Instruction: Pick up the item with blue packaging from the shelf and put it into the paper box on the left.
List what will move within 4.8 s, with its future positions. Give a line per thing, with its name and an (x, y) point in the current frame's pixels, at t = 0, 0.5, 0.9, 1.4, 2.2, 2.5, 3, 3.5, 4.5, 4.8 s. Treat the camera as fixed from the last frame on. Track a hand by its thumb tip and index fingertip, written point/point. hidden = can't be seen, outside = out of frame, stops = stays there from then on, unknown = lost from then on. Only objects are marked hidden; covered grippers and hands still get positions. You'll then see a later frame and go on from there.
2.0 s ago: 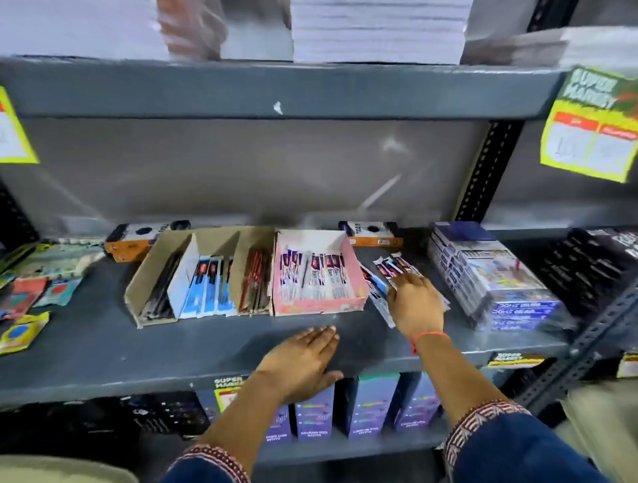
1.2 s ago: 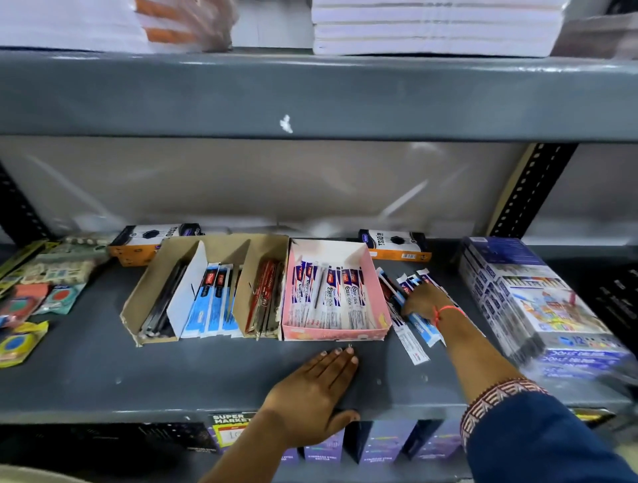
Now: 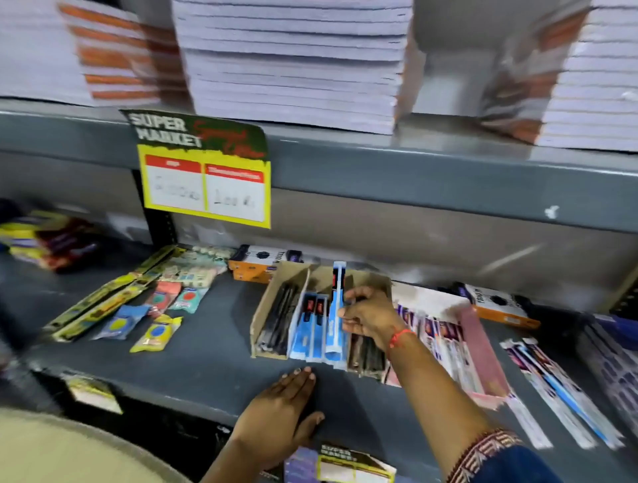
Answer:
blue pen packet: (337, 312) (319, 332) (339, 333) (339, 333) (339, 333) (339, 333) (339, 333) (339, 333) hidden hidden
blue pen packet: (566, 395) (566, 395) (566, 395) (566, 395) (568, 396) (567, 393) (572, 371) (541, 383) (351, 325) (322, 315)
left hand: (321, 396)/(314, 402) (315, 415)/(310, 386) (317, 409)/(310, 390) (447, 456)/(446, 406) (501, 458)/(472, 440) (500, 456)/(470, 452) (513, 465)/(485, 423) (497, 453)/(485, 411) (326, 413)/(319, 413) (296, 397)/(293, 389)
right hand: (339, 317)/(342, 301) (326, 318)/(326, 318) (346, 299)/(345, 298) (502, 343)/(497, 327) (571, 401)/(570, 408) (570, 407)/(570, 403) (574, 372)/(559, 376) (520, 396)/(530, 398) (358, 334)/(360, 324) (337, 305)/(324, 304)

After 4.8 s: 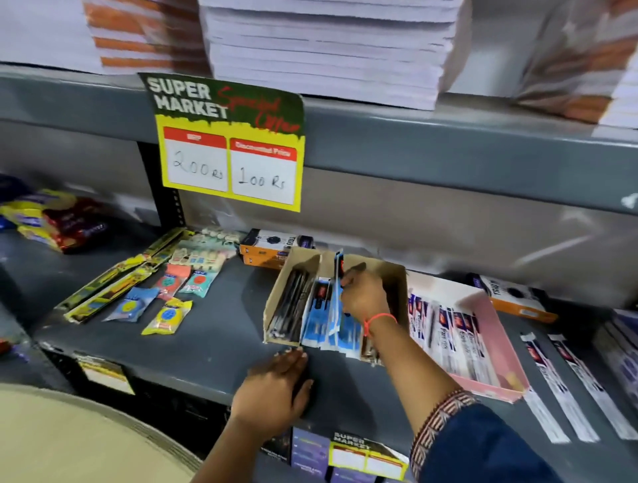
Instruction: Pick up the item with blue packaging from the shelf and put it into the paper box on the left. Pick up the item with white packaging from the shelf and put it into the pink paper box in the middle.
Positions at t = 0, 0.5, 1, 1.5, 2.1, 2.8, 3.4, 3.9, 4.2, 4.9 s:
blue pen packet: (336, 303) (336, 317) (351, 318) stops
white pen packet: (541, 410) (541, 410) (541, 410) (540, 410) (538, 410) (555, 373) (562, 355) (481, 337) (476, 347) (486, 349)
left hand: (307, 384)/(303, 375) (308, 386)/(305, 370) (312, 392)/(303, 379) (425, 438)/(394, 430) (481, 476)/(466, 393) (476, 463)/(437, 429) (482, 461)/(441, 427) (469, 463)/(431, 433) (469, 450)/(433, 421) (474, 460)/(441, 414)
right hand: (351, 293)/(337, 292) (343, 306)/(343, 309) (380, 282)/(374, 277) (515, 346)/(509, 337) (530, 381)/(524, 378) (533, 376)/(548, 374) (551, 368)/(558, 357) (490, 331)/(476, 328) (491, 340)/(482, 341) (557, 395)/(551, 394)

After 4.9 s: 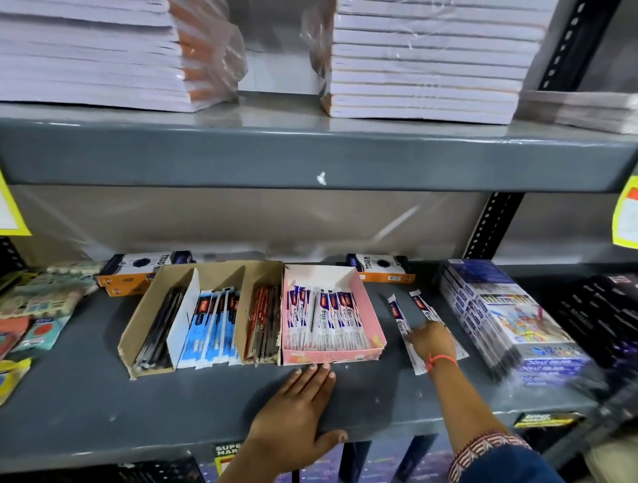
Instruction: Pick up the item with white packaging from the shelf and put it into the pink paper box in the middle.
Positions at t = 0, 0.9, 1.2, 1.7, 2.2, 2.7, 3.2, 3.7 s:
white pen packet: (406, 334) (355, 301) (349, 318) (351, 320) (351, 320) (351, 320) (351, 320) hidden
white pen packet: (432, 316) (432, 316) (432, 316) (432, 316) (437, 317) (427, 324) (376, 287) (351, 300)
left hand: (346, 422)/(326, 390) (346, 422)/(325, 399) (343, 419)/(320, 407) (345, 426)/(323, 408) (366, 419)/(351, 382) (362, 418)/(345, 398) (361, 417)/(347, 401) (364, 422)/(357, 364)
right hand: (412, 341)/(410, 342) (355, 308)/(359, 305) (367, 307)/(361, 307) (413, 311)/(409, 310) (442, 337)/(440, 334) (438, 336)/(432, 335) (373, 314)/(385, 304) (360, 317)/(360, 312)

